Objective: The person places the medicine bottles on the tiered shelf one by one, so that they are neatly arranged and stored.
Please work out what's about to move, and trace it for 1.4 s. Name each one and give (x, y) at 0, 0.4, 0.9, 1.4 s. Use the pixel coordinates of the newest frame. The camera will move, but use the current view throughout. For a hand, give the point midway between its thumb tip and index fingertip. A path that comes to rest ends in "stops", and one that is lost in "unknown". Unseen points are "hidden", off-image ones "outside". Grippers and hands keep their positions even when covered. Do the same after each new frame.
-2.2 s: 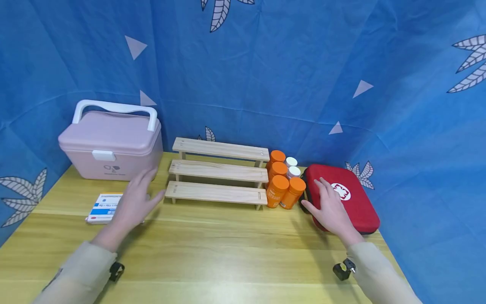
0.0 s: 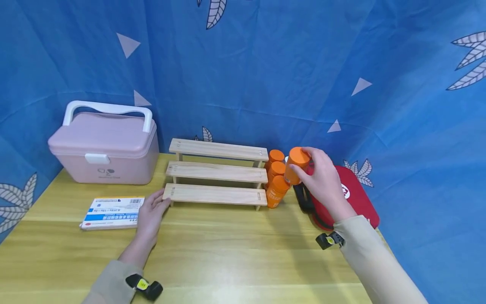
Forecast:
orange medicine bottle: (296, 165) (245, 150) (199, 134) (184, 132)
right hand: (297, 158) (246, 141) (200, 123) (184, 120)

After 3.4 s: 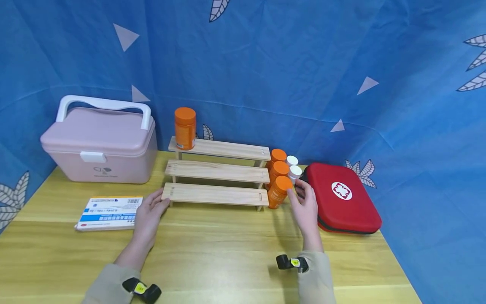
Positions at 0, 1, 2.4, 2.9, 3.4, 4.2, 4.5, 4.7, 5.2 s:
orange medicine bottle: (279, 192) (280, 193) (265, 138) stops
right hand: (293, 184) (285, 183) (272, 126) (272, 127) (280, 142) (284, 165) (283, 166) stops

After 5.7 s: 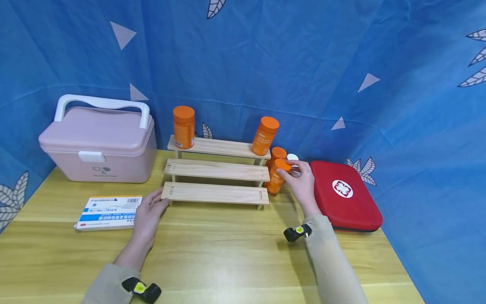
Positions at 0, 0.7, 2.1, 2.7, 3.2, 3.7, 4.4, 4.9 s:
orange medicine bottle: (278, 177) (282, 167) (178, 155) stops
right hand: (283, 166) (287, 156) (180, 144) (184, 144) (208, 165) (258, 174) (295, 167) (294, 169)

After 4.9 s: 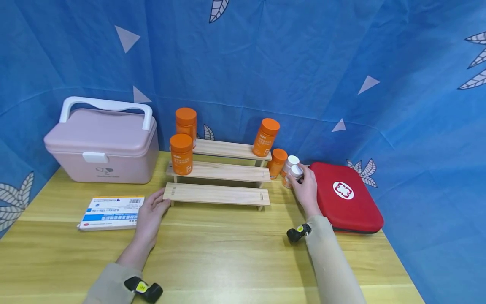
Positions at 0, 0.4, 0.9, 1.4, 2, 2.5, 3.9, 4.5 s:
small white medicine bottle: (293, 175) (292, 175) (286, 166) (265, 164) stops
right hand: (294, 170) (294, 170) (288, 160) (268, 157) (267, 158) (272, 156) (278, 157) (279, 159)

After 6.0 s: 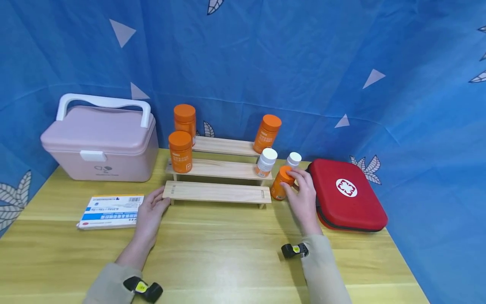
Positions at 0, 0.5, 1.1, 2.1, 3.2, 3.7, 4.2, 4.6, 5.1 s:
orange medicine bottle: (282, 182) (287, 181) (228, 184) (180, 178) stops
small white medicine bottle: (293, 160) (293, 160) (293, 160) (293, 160) (293, 160) (293, 160) (291, 164) (287, 171) (281, 183)
right hand: (285, 177) (293, 177) (237, 180) (182, 175) (271, 180) (296, 164) (293, 160) (291, 165) (283, 177)

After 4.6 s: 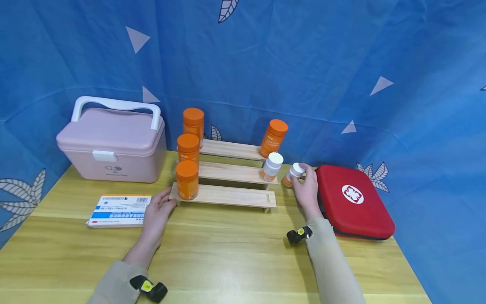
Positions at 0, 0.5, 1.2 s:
small white medicine bottle: (293, 174) (286, 185) (270, 189)
right hand: (297, 170) (289, 181) (273, 187)

